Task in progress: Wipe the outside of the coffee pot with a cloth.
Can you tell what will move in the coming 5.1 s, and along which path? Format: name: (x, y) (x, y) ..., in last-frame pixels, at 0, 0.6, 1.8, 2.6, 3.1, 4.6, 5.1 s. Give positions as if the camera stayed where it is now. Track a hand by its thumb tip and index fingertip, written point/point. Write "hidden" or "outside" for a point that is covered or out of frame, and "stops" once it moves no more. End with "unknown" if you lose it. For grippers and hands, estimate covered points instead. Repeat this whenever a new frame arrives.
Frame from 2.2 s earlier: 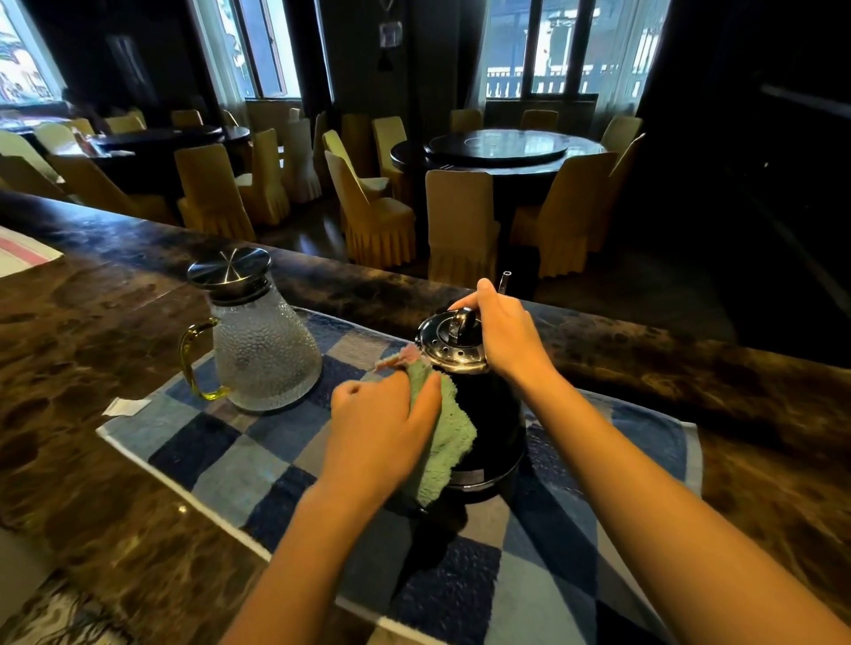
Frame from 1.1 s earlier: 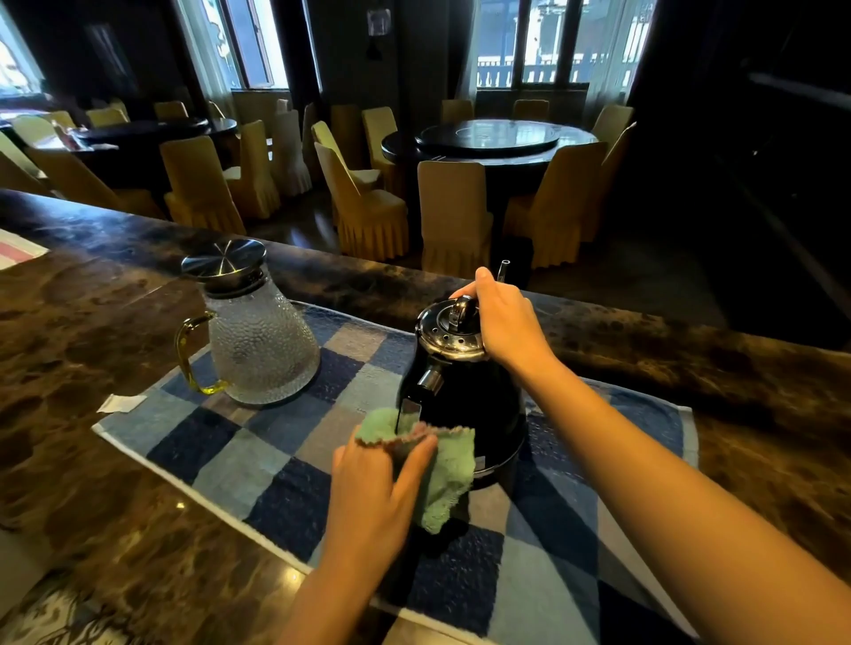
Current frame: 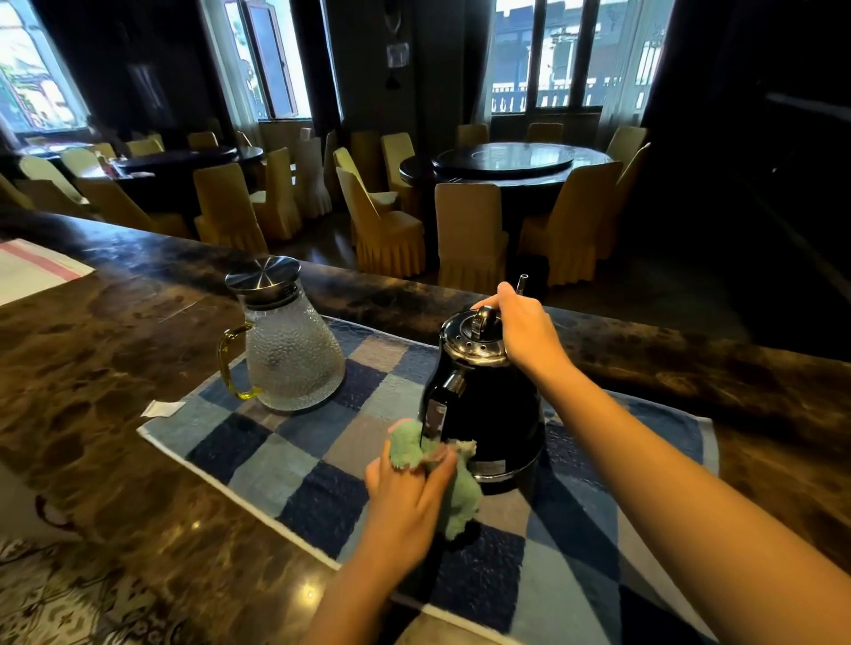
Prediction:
green and pink cleaning cloth: (445, 472) (414, 402) (526, 381) (501, 329) (504, 314) (437, 362) (512, 337)
left hand: (451, 456)/(468, 452) (407, 372)/(431, 379) (494, 327)/(499, 320) (489, 342)/(474, 290) (496, 348)/(459, 269) (409, 295)/(464, 290) (478, 313)/(491, 304)
right hand: (506, 288)/(469, 310) (504, 320)/(492, 323) (539, 344)/(527, 359) (488, 312)/(463, 307) (494, 296)/(475, 301) (430, 337)/(423, 331) (508, 329)/(490, 307)

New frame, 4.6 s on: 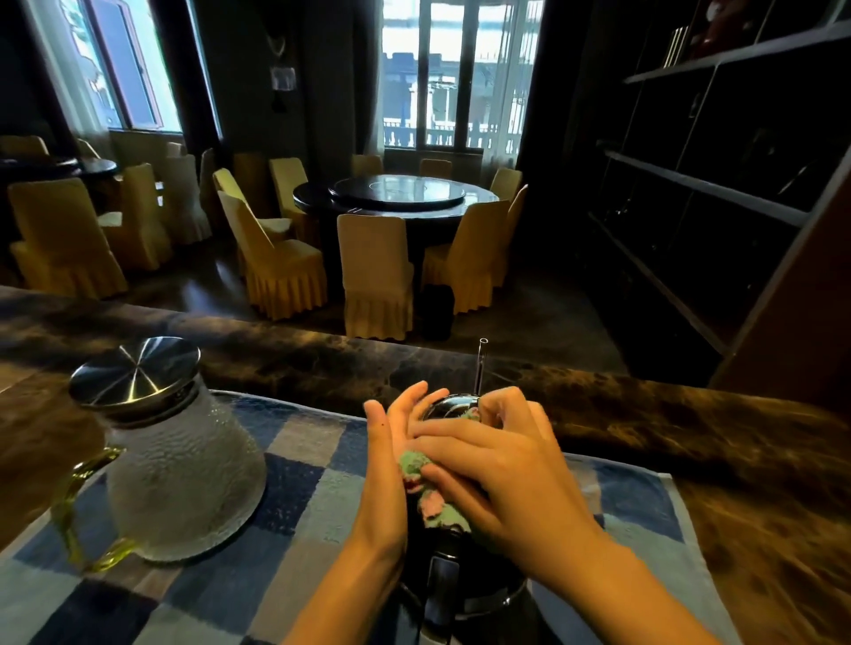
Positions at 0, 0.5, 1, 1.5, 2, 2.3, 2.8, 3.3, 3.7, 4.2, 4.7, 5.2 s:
green and pink cleaning cloth: (431, 495) (502, 430) (522, 465) (528, 479) (499, 404) (483, 362) (497, 386) (513, 415) (535, 500) (534, 524) (534, 515) (536, 506)
left hand: (382, 401)/(439, 376) (462, 406)/(474, 392) (519, 435)/(481, 367) (496, 423)/(490, 392) (504, 421)/(493, 388) (505, 424)/(498, 392) (499, 419)/(496, 393) (497, 424)/(492, 392) (494, 418)/(490, 389) (488, 417)/(492, 390) stops
right hand: (420, 460)/(403, 446) (497, 420)/(469, 391) (497, 437)/(477, 429) (505, 442)/(490, 458) (453, 410)/(445, 411) (472, 343)/(463, 348) (476, 436)/(462, 455) (501, 414)/(474, 436) (525, 468)/(517, 421) (538, 493)/(529, 459) (540, 486)/(525, 479) (538, 502)/(535, 473)

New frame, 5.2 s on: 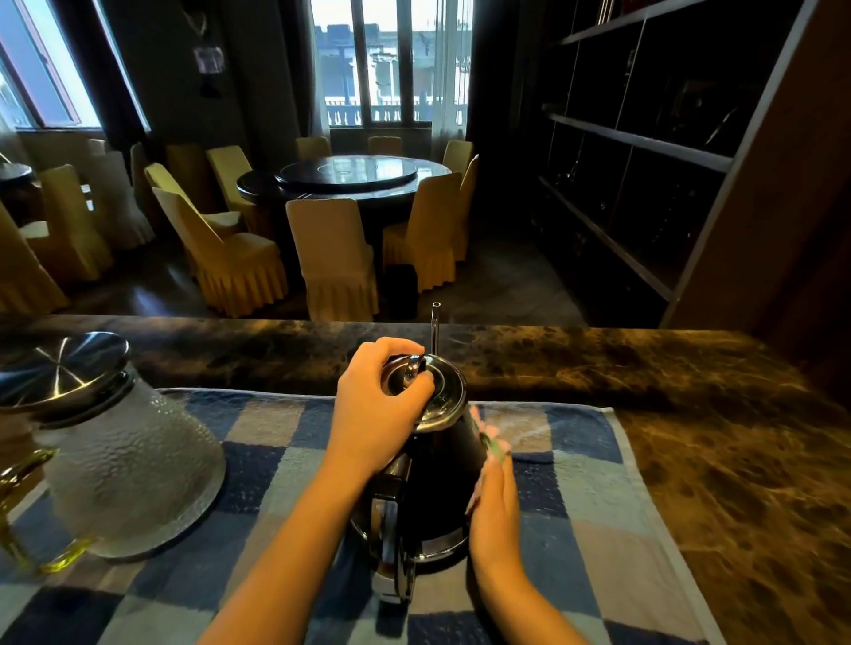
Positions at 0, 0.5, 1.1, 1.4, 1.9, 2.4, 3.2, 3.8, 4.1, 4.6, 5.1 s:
green and pink cleaning cloth: (487, 450) (486, 450) (478, 467) (452, 432) (445, 435) (497, 488) (203, 399) (358, 408) (364, 441) (363, 447) (365, 470)
left hand: (426, 370)/(425, 346) (428, 367)/(423, 344) (460, 438)/(426, 335) (458, 424)/(431, 341) (451, 415)/(420, 338) (430, 399)/(396, 348) (140, 390)/(185, 344) (339, 363)/(390, 353) (369, 402)/(397, 394) (376, 399)/(406, 400) (359, 428)/(385, 403)
right hand: (487, 446)/(485, 421) (491, 442)/(490, 416) (491, 449)/(485, 420) (467, 409)/(476, 367) (442, 442)/(477, 394) (524, 467)/(498, 444) (283, 376)/(263, 321) (364, 376)/(368, 370) (375, 376)/(376, 374) (345, 400)/(361, 340) (349, 422)/(353, 359)

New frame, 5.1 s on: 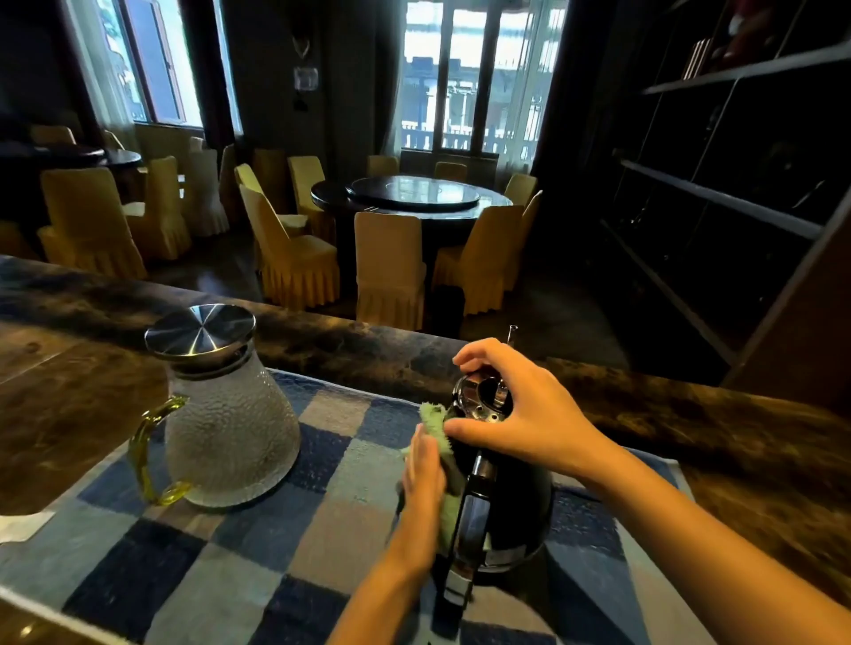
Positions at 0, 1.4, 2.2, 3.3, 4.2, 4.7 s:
green and pink cleaning cloth: (443, 468) (433, 449) (433, 414) (401, 474) (502, 587) (456, 611)
left hand: (449, 427)/(463, 410) (416, 388)/(466, 393) (446, 426)/(466, 421) (401, 443)/(432, 450) (451, 509)/(468, 515) (394, 543)/(431, 517)
right hand: (443, 419)/(451, 362) (452, 441)/(441, 365) (460, 448)/(451, 337) (456, 445)/(459, 330) (455, 445)/(477, 378) (590, 460)/(545, 404)

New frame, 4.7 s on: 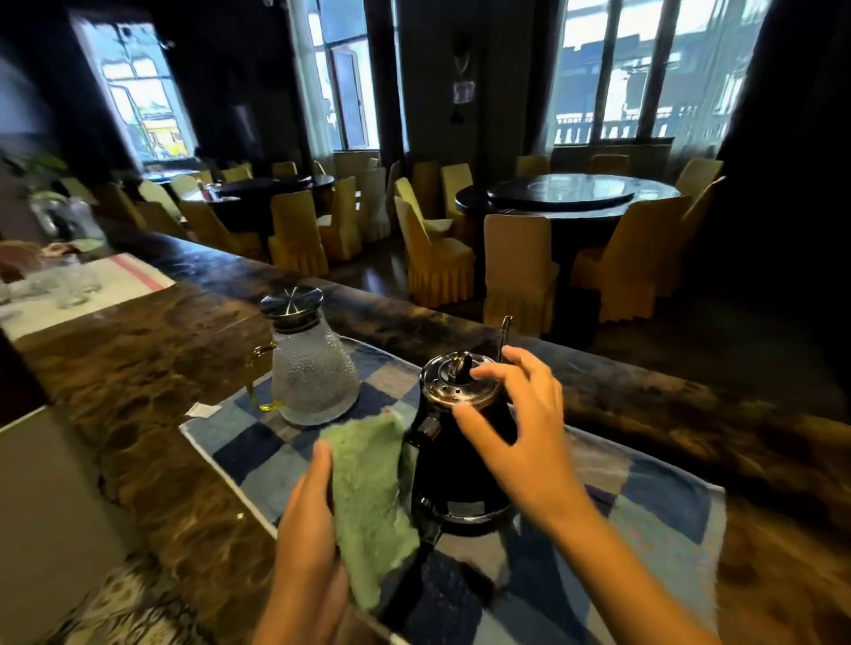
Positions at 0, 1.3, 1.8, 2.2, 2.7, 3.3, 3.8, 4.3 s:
green and pink cleaning cloth: (368, 499) (488, 368) (481, 344) (490, 362) (486, 350) (492, 373) (512, 370) (372, 341)
left hand: (333, 440)/(371, 437) (452, 378)/(460, 346) (451, 377)/(457, 343) (456, 377)/(459, 346) (452, 377)/(459, 345) (445, 374)/(455, 345) (463, 378)/(452, 346) (379, 348)/(377, 341)
right hand: (458, 409)/(466, 372) (470, 385)/(471, 389) (478, 342)/(486, 357) (482, 371)/(495, 395) (496, 349)/(478, 347) (477, 365)/(471, 365) (500, 328)/(479, 323) (446, 342)/(435, 351)

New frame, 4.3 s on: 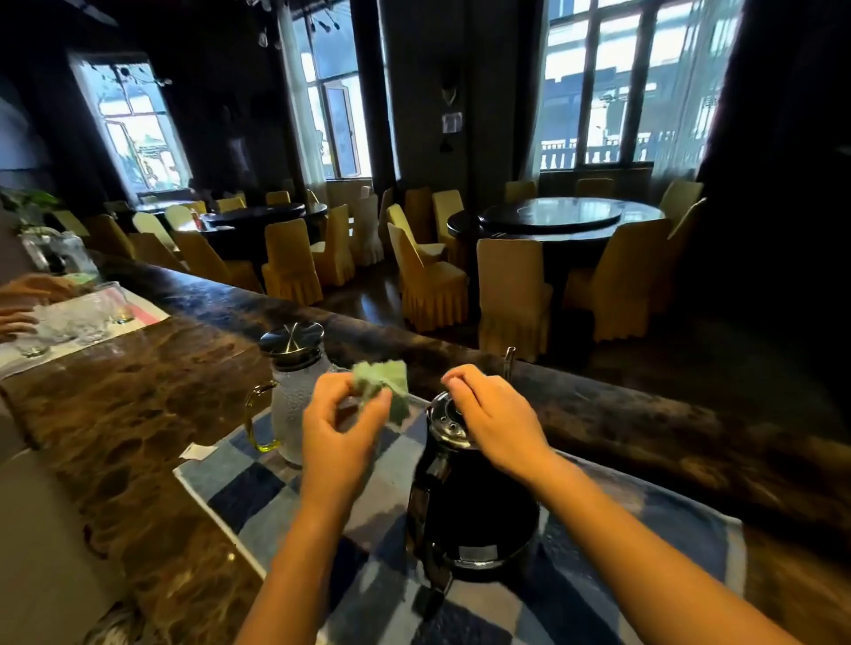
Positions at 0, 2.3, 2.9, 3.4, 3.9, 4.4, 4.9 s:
green and pink cleaning cloth: (380, 384) (425, 412) (418, 424) (405, 485) (430, 506) (429, 501) (439, 527)
left hand: (387, 391)/(385, 384) (438, 409)/(451, 423) (418, 425)/(434, 408) (407, 469)/(422, 450) (468, 522)/(417, 465) (415, 454)/(446, 454) (389, 517)/(421, 535)
right hand: (452, 380)/(441, 388) (439, 381)/(448, 372) (448, 386)/(442, 391) (448, 386)/(442, 394) (451, 386)/(444, 390) (453, 381)/(456, 388) (440, 389)/(453, 383)

